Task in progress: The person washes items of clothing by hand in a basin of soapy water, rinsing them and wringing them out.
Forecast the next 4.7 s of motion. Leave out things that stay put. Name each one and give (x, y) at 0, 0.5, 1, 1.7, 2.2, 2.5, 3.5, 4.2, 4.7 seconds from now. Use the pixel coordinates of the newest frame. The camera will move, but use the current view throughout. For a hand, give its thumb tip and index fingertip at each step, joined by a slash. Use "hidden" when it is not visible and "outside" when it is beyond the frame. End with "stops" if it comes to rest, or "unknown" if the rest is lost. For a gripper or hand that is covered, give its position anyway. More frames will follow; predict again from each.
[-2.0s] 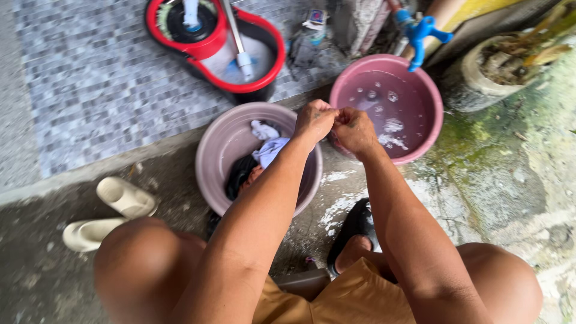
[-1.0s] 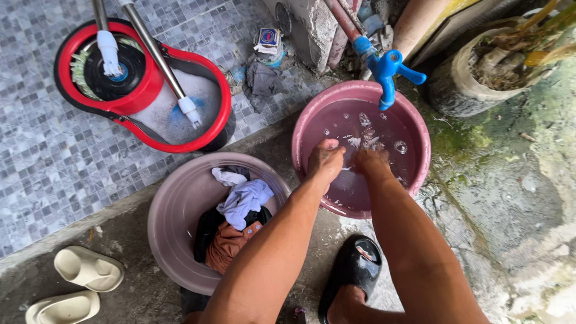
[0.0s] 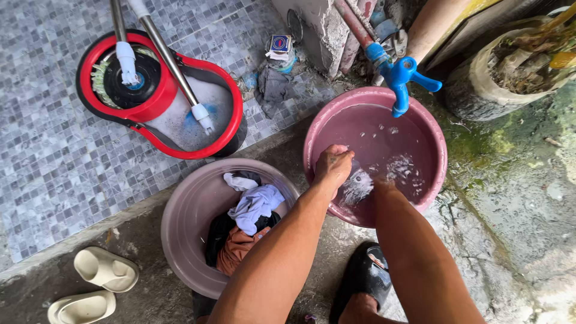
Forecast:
small white and dark cloth: hidden (377, 139) (370, 145) (362, 153) (352, 160) (385, 126) (377, 154) (252, 194) (241, 203)
left hand: (352, 151)/(348, 148) (358, 126)/(380, 139) (375, 158)/(367, 155) (359, 136)/(359, 146) (343, 138)/(345, 144) (376, 112)/(373, 126) (378, 123)/(382, 134) (220, 182)/(208, 184) (277, 186)/(268, 180)
right hand: (357, 180)/(364, 174) (379, 132)/(376, 137) (357, 162)/(364, 158) (356, 158)/(359, 157) (358, 151)/(351, 145) (400, 119)/(383, 124) (399, 115)/(377, 130) (244, 194)/(251, 178) (280, 191)/(283, 179)

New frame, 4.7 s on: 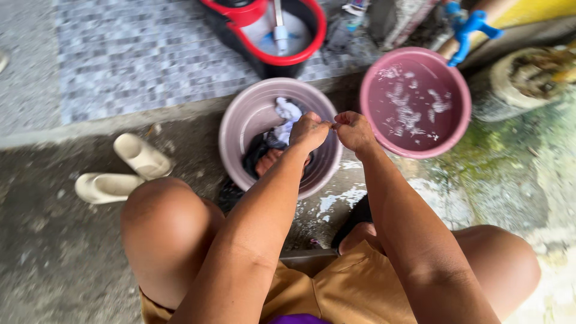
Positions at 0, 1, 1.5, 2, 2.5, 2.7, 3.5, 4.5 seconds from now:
pink plastic bucket: (415, 103) (422, 110) (419, 116) (448, 156) (446, 171) (440, 170) (445, 162) (468, 160)
left hand: (329, 123)/(318, 120) (381, 114)/(357, 91) (371, 112)/(358, 103) (387, 170)/(375, 159) (395, 197)/(392, 195) (390, 198)/(386, 194) (379, 196)/(381, 196) (396, 194)/(398, 197)
right hand: (333, 127)/(335, 119) (447, 150)/(448, 152) (456, 136)/(457, 144) (509, 159)/(510, 155) (502, 167)/(502, 156) (492, 161)/(491, 154) (460, 134)/(462, 129) (416, 108)/(420, 116)

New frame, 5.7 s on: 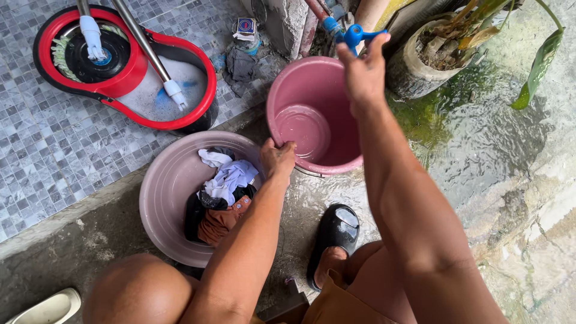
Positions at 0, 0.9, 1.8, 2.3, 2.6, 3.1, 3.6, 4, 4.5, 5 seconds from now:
blue tap handle: (369, 35) (378, 24) stops
bundle of wet lavender, white and brown clothes: (223, 196) (223, 196) (223, 196) (223, 196) (223, 196) (223, 196) (225, 202) (226, 195) (224, 191) (247, 138)
black garment: (195, 212) (195, 212) (195, 212) (195, 212) (195, 212) (196, 208) (196, 204) (196, 200) hidden hidden
left hand: (294, 142)/(286, 144) (297, 146)/(270, 121) (295, 161)/(257, 133) (305, 158)/(267, 128) (308, 164)/(292, 142) (235, 207)/(223, 186) (239, 245)/(192, 202) (236, 216)/(182, 204) (220, 195)/(207, 180) (257, 157)/(218, 121)
right hand: (343, 48)/(388, 40) (345, 106)/(344, 101) (337, 136)/(330, 128) (334, 135)/(324, 126) (323, 139)/(309, 134) (253, 168)/(243, 159) (226, 201)/(230, 176) (224, 196)/(223, 157) (210, 182)/(212, 172) (235, 137)/(238, 109)

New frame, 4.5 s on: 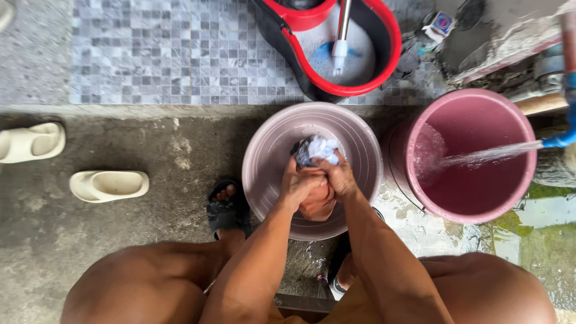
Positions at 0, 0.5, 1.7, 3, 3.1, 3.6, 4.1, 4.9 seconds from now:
bundle of wet lavender, white and brown clothes: (316, 173) (452, 164) (541, 237) stops
left hand: (324, 179)/(309, 155) (461, 187)/(423, 119) (424, 193)/(423, 158) (452, 216)/(462, 182) (453, 220)/(462, 192) (455, 215)/(459, 183) (450, 212)/(459, 181) (449, 213)/(458, 180)
right hand: (316, 159)/(317, 149) (448, 151)/(463, 121) (448, 226)/(432, 186) (469, 203)/(474, 179) (472, 200)/(475, 179) (467, 203)/(468, 179) (469, 205)/(471, 179) (464, 206)/(469, 182)

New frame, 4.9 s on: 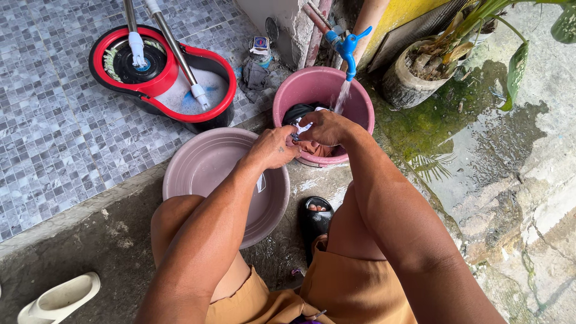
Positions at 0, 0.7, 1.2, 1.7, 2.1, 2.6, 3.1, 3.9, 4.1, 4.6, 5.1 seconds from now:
bundle of wet lavender, white and brown clothes: (309, 131) (309, 131) (313, 125) (308, 120) (298, 103) stops
black garment: (295, 114) (295, 114) (295, 114) (304, 106) (320, 86) (310, 107) (313, 113) (316, 108) (310, 110) (326, 109) (335, 111)
left hand: (298, 152)/(295, 130) (316, 145)/(306, 127) (310, 145)/(307, 146) (306, 105)/(291, 111) (318, 94)/(324, 108) (305, 104)/(294, 104) (310, 107)/(297, 111) (302, 101)/(300, 111) (303, 103)/(291, 110) (324, 109)/(304, 113) (344, 111)/(344, 105)
right hand: (297, 141)/(302, 127) (313, 130)/(310, 119) (317, 135)/(317, 122) (309, 127)/(319, 119) (314, 93)/(319, 98) (321, 125)/(323, 106) (322, 117)/(323, 112) (320, 101)/(327, 96) (312, 134)/(319, 105) (345, 115)/(341, 124) (340, 109)/(335, 106)

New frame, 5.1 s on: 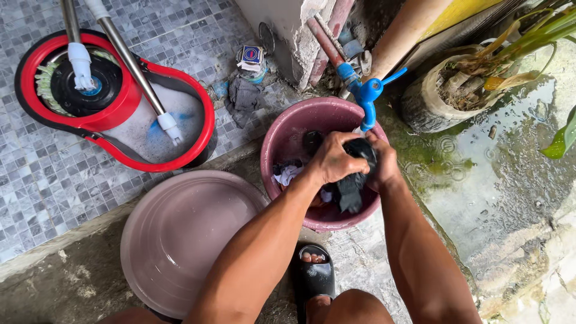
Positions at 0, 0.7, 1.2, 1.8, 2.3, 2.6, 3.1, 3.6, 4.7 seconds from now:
pink plastic bucket: (324, 163) (324, 163) (324, 163) (324, 163) (324, 163) (324, 163) (324, 163) (330, 164) (340, 167)
black garment: (354, 171) (351, 149) (351, 146) (328, 167) (338, 165) (362, 151) (341, 154) (349, 161) (350, 147)
left hand: (366, 167)/(366, 155) (357, 129)/(355, 130) (356, 123)/(349, 134) (331, 140)/(308, 135) (332, 158)/(330, 151) (358, 151)/(358, 131) (339, 129)/(344, 133) (362, 152)/(356, 144) (349, 125)/(332, 139)
right hand: (359, 145)/(353, 138) (374, 143)/(356, 138) (367, 126)/(357, 127) (332, 160)/(345, 135) (366, 145)/(358, 141) (368, 138)/(349, 138) (358, 133)/(348, 134) (384, 146)/(400, 129) (376, 128)/(364, 126)

